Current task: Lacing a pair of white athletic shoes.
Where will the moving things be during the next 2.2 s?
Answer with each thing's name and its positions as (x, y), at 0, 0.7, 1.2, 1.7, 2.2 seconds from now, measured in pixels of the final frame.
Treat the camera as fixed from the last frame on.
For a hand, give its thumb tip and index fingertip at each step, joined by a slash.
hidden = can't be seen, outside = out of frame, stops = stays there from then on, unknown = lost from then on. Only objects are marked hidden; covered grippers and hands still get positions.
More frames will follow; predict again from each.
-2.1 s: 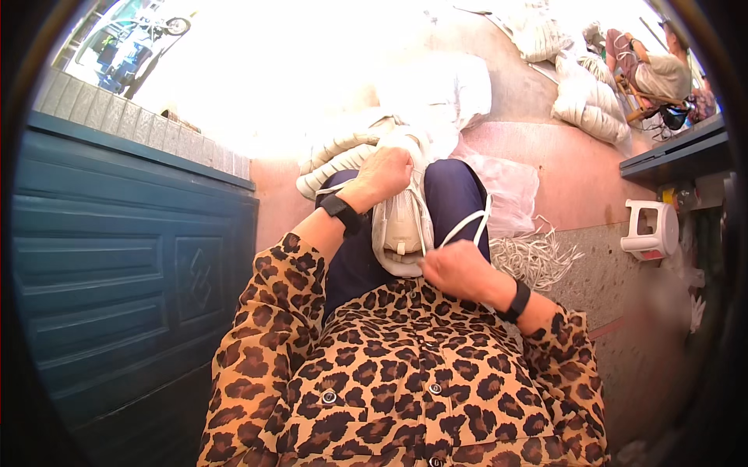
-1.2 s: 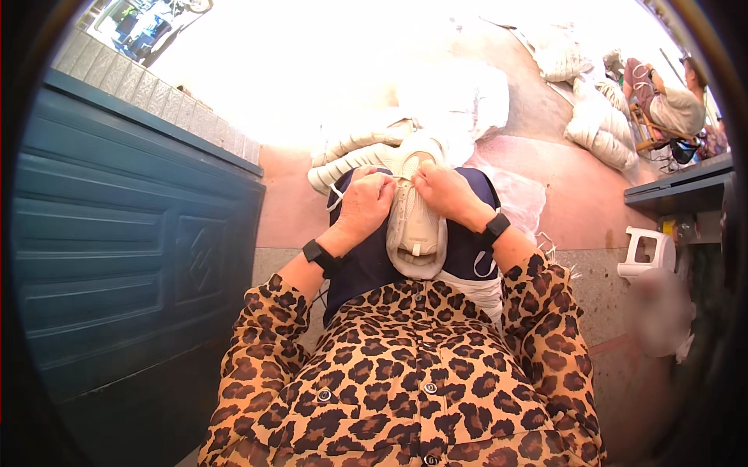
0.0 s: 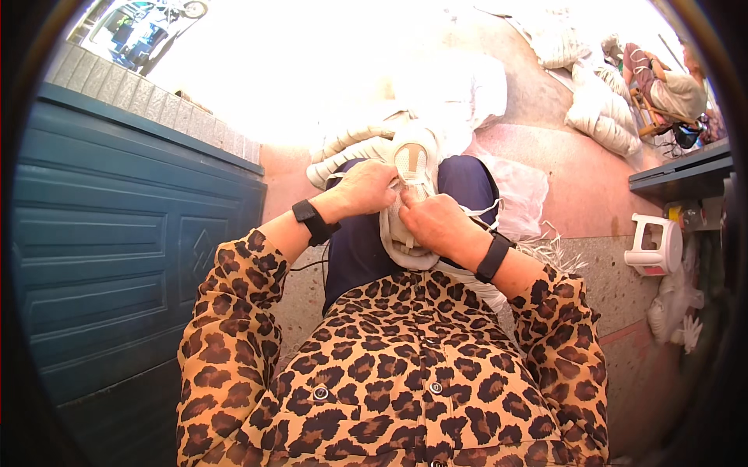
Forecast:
white flat shoelace: (411, 181) (403, 175) (431, 194) (426, 179) (407, 177)
left hand: (388, 188)/(388, 183) (387, 187)/(391, 182) (425, 213)/(431, 200) (424, 192)/(427, 193) (430, 197)/(431, 196)
right hand: (415, 224)/(415, 216) (403, 191)/(406, 189) (447, 200)/(456, 218) (447, 177)/(436, 178) (441, 168)/(426, 163)

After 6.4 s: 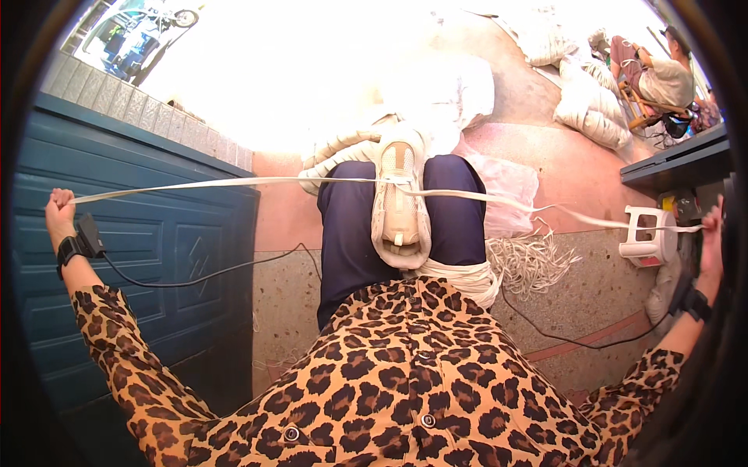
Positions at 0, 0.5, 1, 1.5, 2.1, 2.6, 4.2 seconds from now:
white flat shoelace: (400, 182) (397, 183) (396, 181) (395, 180) (398, 182) (397, 183) (415, 193)
left hand: (62, 179)/(60, 192) (353, 168)/(363, 181) (365, 192)/(372, 194) (366, 192)/(362, 194) (374, 192)/(368, 195) (378, 202)/(376, 189) (396, 176)/(392, 168)
right hand: (704, 192)/(700, 178) (427, 194)/(430, 195) (422, 190)/(425, 190) (421, 192)/(422, 187) (419, 192)/(426, 194) (419, 203)/(424, 197) (698, 177)/(699, 183)

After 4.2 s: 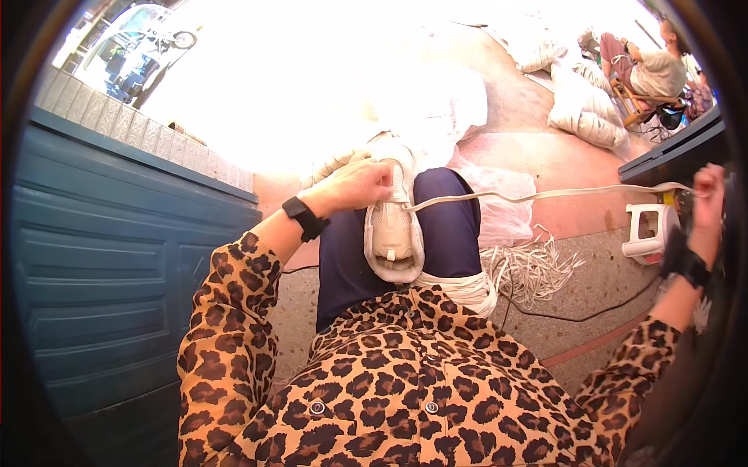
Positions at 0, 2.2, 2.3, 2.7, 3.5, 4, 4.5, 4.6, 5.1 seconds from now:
white flat shoelace: (409, 205) (367, 203) (369, 199) (388, 199) (387, 199) (387, 199) (399, 203) (401, 199) (408, 200)
left hand: (390, 189)/(385, 182) (89, 162)/(89, 173) (89, 163)/(90, 173) (304, 175)/(310, 183) (360, 210)/(357, 212) (369, 205)/(361, 203) (386, 206)/(383, 201) (389, 201)/(384, 198) (404, 185)/(401, 180)

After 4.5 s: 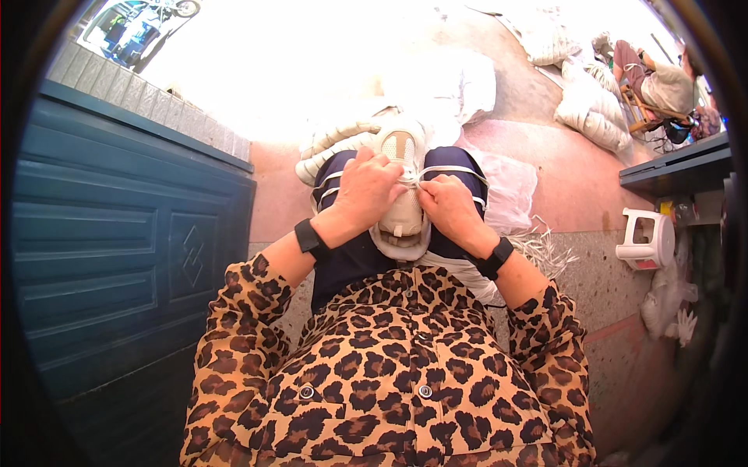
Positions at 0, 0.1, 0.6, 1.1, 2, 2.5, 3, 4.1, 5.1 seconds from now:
white flat shoelace: (409, 180) (412, 176) (421, 177) (403, 176) (397, 169) (401, 172) (408, 176) (400, 179) (397, 178)
left hand: (396, 182)/(394, 177) (400, 177)/(395, 174) (417, 162)/(414, 156) (374, 151)/(375, 141) (367, 157)/(373, 143) (416, 164)/(416, 154) (275, 94)/(289, 104) (367, 191)/(367, 201) (368, 179)/(363, 180)
right hand: (422, 192)/(424, 192) (422, 191)/(420, 188) (477, 166)/(470, 156) (685, 151)/(682, 146) (393, 195)/(399, 198) unknown

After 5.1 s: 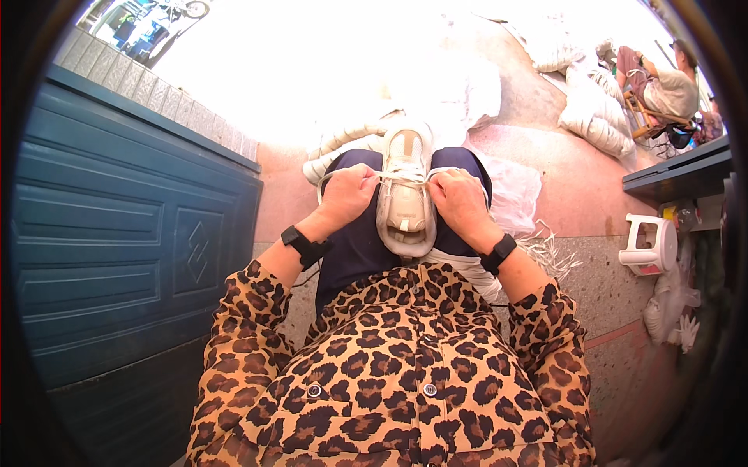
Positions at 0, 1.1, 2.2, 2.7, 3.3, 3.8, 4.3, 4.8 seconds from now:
white flat shoelace: (404, 176) (423, 183) (408, 179) (405, 173) (406, 173) (408, 177) (420, 179) (407, 177)
left hand: (376, 177)/(371, 177) (416, 186)/(407, 181) (384, 181)/(377, 178) (367, 182)/(368, 176) (362, 182)/(365, 172) (382, 164)/(381, 166) (410, 176)/(410, 185) (123, 76)/(121, 83)
right hand: (432, 185)/(435, 186) (435, 195)/(433, 190) (480, 145)/(476, 150) (390, 196)/(397, 193) (395, 197)/(399, 196) unknown

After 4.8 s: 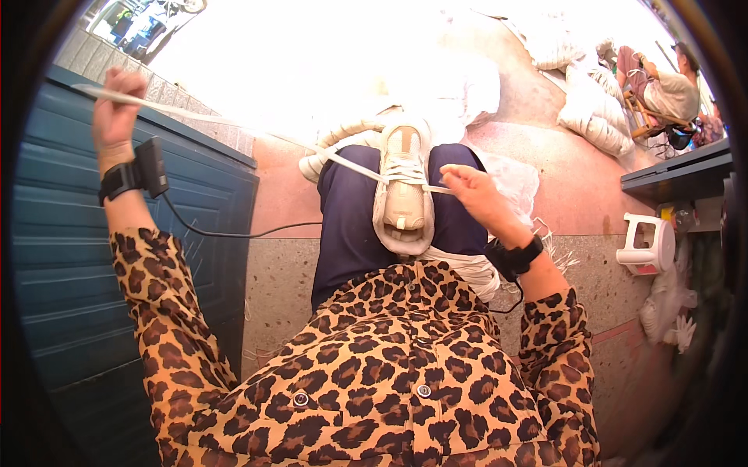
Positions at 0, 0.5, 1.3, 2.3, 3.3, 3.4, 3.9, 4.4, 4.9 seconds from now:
left hand: (117, 71)/(115, 78) (357, 185)/(361, 182) (382, 196)/(382, 195) (386, 182)/(380, 184) (401, 185)/(393, 188) (400, 185)/(391, 189) (403, 187)/(395, 189) (322, 136)/(328, 138) (224, 139)/(232, 140)
right hand: (445, 175)/(440, 173) (450, 185)/(452, 191) (421, 183)/(424, 184) (418, 198)/(420, 183) (405, 162)/(402, 167) (400, 154)/(398, 149) (428, 194)/(426, 183) (507, 189)/(499, 184) (587, 204)/(586, 205)

